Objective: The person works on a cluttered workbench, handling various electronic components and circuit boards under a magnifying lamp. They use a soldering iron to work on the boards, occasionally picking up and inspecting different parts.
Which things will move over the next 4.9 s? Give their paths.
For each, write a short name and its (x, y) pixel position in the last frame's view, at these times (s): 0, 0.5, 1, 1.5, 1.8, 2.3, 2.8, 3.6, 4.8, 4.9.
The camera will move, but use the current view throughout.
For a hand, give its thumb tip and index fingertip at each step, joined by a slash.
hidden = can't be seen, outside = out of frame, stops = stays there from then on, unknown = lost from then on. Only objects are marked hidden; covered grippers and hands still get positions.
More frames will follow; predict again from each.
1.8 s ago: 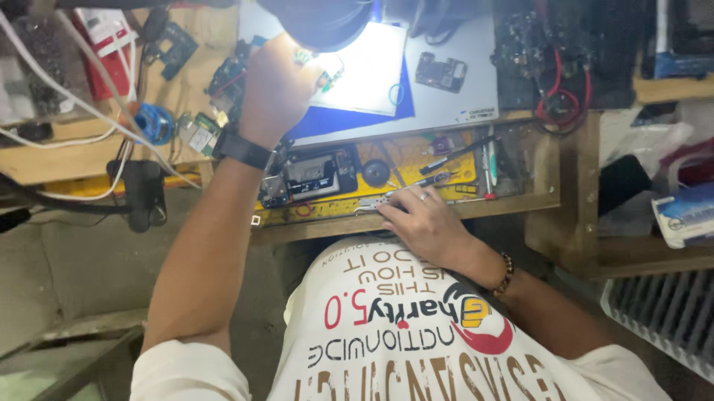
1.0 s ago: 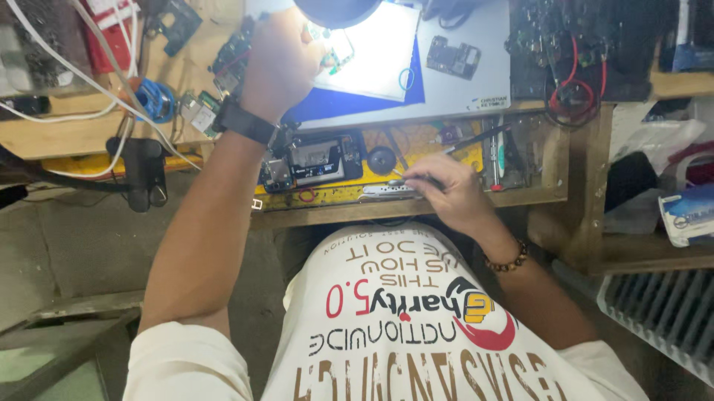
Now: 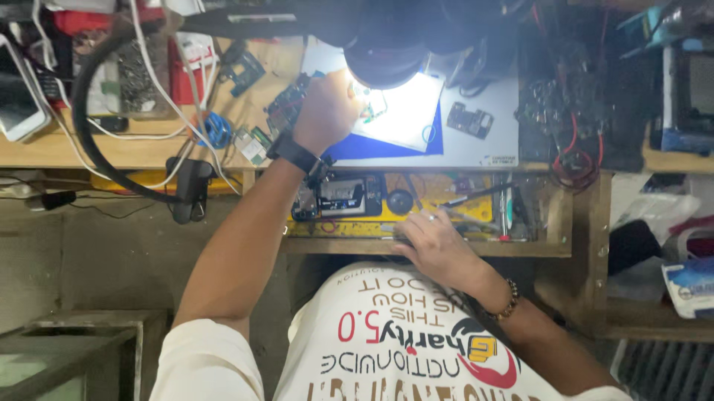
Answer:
small green phone circuit board: (367, 102) (366, 106) (370, 115) (370, 116) (371, 117) (371, 118) (372, 117) (369, 116) (362, 108) (364, 108)
metal tweezers with dark grip: hidden hidden (416, 125) (431, 119) (430, 119) (430, 117) hidden hidden (458, 223) (461, 226)
left hand: (364, 97)/(348, 91) (361, 98)/(346, 96) (366, 100)/(355, 95) (369, 108)/(371, 90) (368, 108)/(371, 88) (361, 108)/(367, 92) (359, 108)/(360, 98) (365, 104)/(360, 103) (349, 86)/(344, 83) (350, 88)/(344, 89)
right hand: (395, 250)/(401, 237) (405, 239)/(412, 232) (426, 137)/(421, 121) (424, 119)/(424, 102) (427, 121)/(424, 103) (430, 122)/(427, 105) (429, 120)/(427, 115) (396, 112)/(408, 103) (456, 219)/(456, 213) (462, 225)/(461, 218)

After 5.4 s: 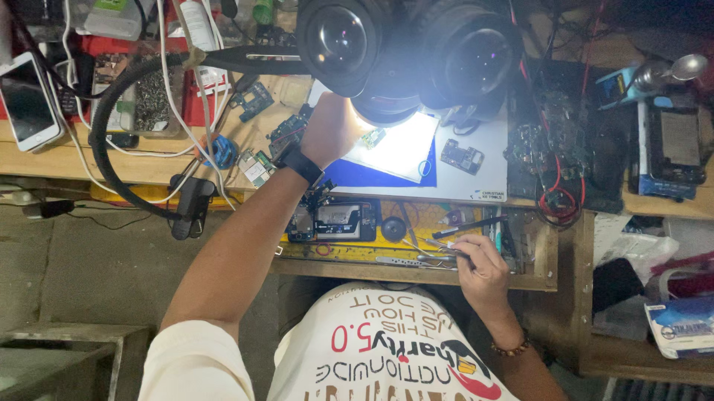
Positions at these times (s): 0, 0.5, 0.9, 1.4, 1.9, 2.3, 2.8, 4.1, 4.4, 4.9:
metal tweezers with dark grip: (452, 250) (455, 250) (453, 249) (455, 248) (469, 171) (462, 166) (463, 166) (463, 188) (466, 188) (482, 210)
left hand: (380, 121)/(366, 107) (362, 113)/(358, 111) (364, 115)/(359, 112) (358, 123)/(351, 118) (353, 111)/(347, 113) (364, 122)/(360, 117) (366, 157)/(362, 158) (361, 124)/(346, 119) (363, 133)/(348, 120) (371, 133)/(357, 123)
right hand: (459, 251)/(457, 244) (461, 252)/(460, 241) (460, 252)/(459, 242) (461, 249)/(459, 238) (444, 186)/(443, 176) (439, 179)/(439, 168) (441, 180)/(440, 169) (438, 187)/(440, 188) (446, 185)/(450, 178) (455, 198)/(458, 193)

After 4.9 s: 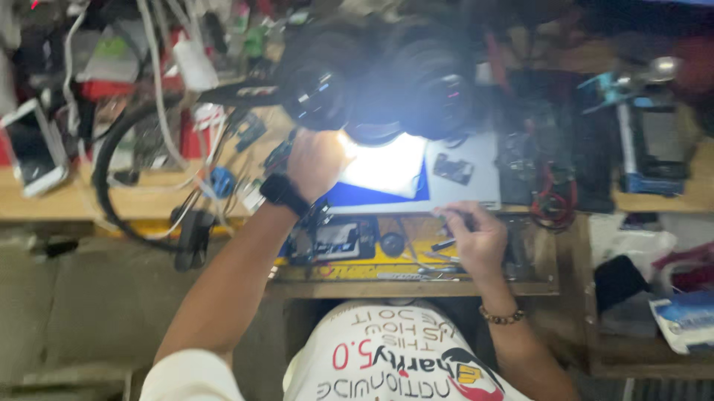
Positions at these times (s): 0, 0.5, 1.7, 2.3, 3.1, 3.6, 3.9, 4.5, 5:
metal tweezers with dark grip: (466, 221) (458, 233) (458, 231) (461, 234) (459, 227) (468, 204) (471, 200) (407, 181) (400, 193)
left hand: (352, 158)/(338, 150) (363, 155)/(351, 143) (360, 146)/(349, 142) (362, 146)/(351, 143) (362, 143)/(355, 139) (342, 165)/(337, 138) (320, 217)/(313, 196) (299, 268)/(292, 250) (308, 277)/(302, 261)
right hand: (439, 211)/(441, 207) (440, 228)/(441, 226) (444, 229)/(446, 227) (446, 229)/(450, 228) (448, 219)/(450, 215) (446, 196)/(445, 193) (457, 191)/(463, 190) (408, 175)/(405, 159) (386, 155)/(394, 153)

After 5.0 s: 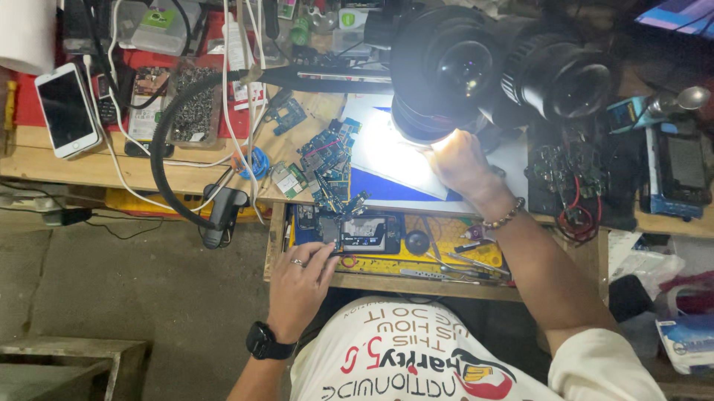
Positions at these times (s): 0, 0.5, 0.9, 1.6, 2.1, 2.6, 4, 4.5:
metal tweezers with dark grip: (433, 188) (425, 200) (418, 211) hidden hidden hidden hidden hidden
left hand: (336, 261)/(331, 245) (337, 262)/(333, 250) (330, 251)/(329, 241) (347, 195)/(341, 185) (342, 212)/(338, 199) (330, 211)/(328, 201) (355, 205)/(351, 196) (321, 194)/(319, 189)
right hand: (420, 149)/(428, 149) (398, 133)/(400, 122) (427, 223)/(430, 211) (496, 251)/(489, 235) (629, 265)/(651, 260) (646, 273)/(645, 267) (638, 281)/(650, 281) (498, 246)/(501, 237)

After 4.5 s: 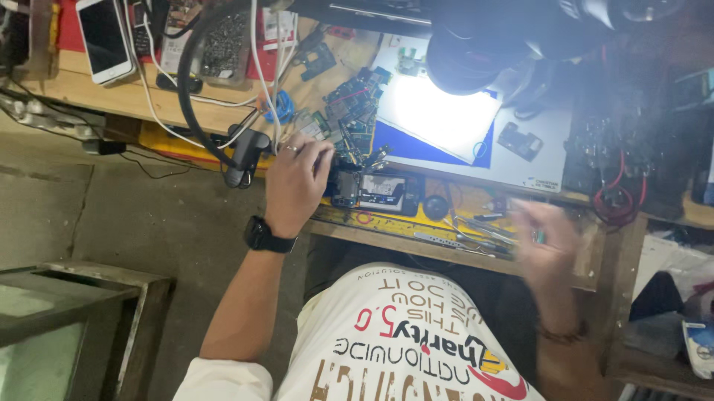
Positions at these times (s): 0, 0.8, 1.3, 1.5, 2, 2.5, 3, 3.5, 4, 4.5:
stack of blue-green circuit boards: (356, 114) (335, 121) (327, 123) (326, 133) (339, 177) (349, 226) (345, 228) (347, 242) (277, 248) (273, 196)
red rubber band: (353, 98) (328, 106) (319, 110) (317, 120) (334, 163) (350, 208) (356, 212) (342, 185) (329, 158) (316, 131)
small green board with white label: (314, 125) (314, 125) (314, 125) (314, 125) (314, 125) (314, 125) (314, 125) (314, 125) (292, 146) (356, 131)
left hand: (329, 152)/(326, 146) (336, 114)/(312, 85) (332, 119)/(325, 107) (331, 127)/(322, 110) (358, 179)/(342, 145) (372, 223)/(361, 185) (357, 228)/(350, 197) (362, 244)/(357, 214) (287, 242)/(276, 214) (284, 195)/(254, 177)
right hand: (517, 216)/(521, 206) (349, 188)/(347, 166) (356, 183)/(353, 167) (353, 194)/(350, 176) (355, 173)/(350, 157) (368, 216)/(364, 206) (380, 218)/(381, 210) (370, 166)/(369, 159) (298, 172)/(289, 149) (367, 138)/(365, 128)

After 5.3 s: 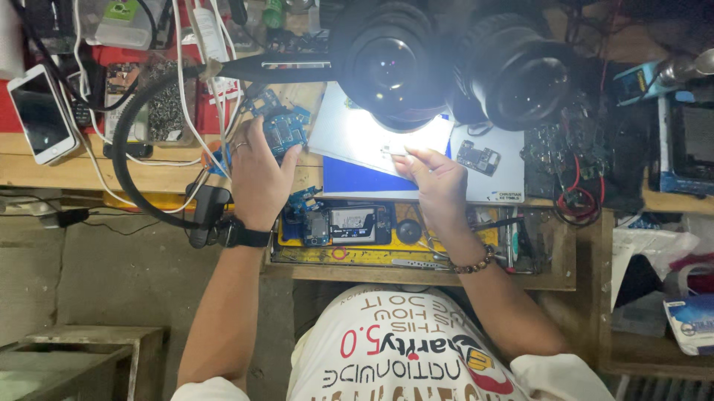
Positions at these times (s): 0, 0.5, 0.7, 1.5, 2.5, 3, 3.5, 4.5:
left hand: (298, 150)/(257, 116) (322, 162)/(301, 139) (373, 171)/(372, 152) (376, 144)/(373, 138) (387, 154)/(375, 127) (388, 157)/(373, 126) (390, 155)/(376, 132) (372, 155)/(374, 157)
right hand: (409, 160)/(404, 148) (404, 174)/(399, 157) (397, 192)/(392, 172) (429, 150)/(425, 144) (429, 154)/(428, 141) (426, 156)/(431, 150) (423, 155)/(429, 150) (412, 153)/(422, 148)

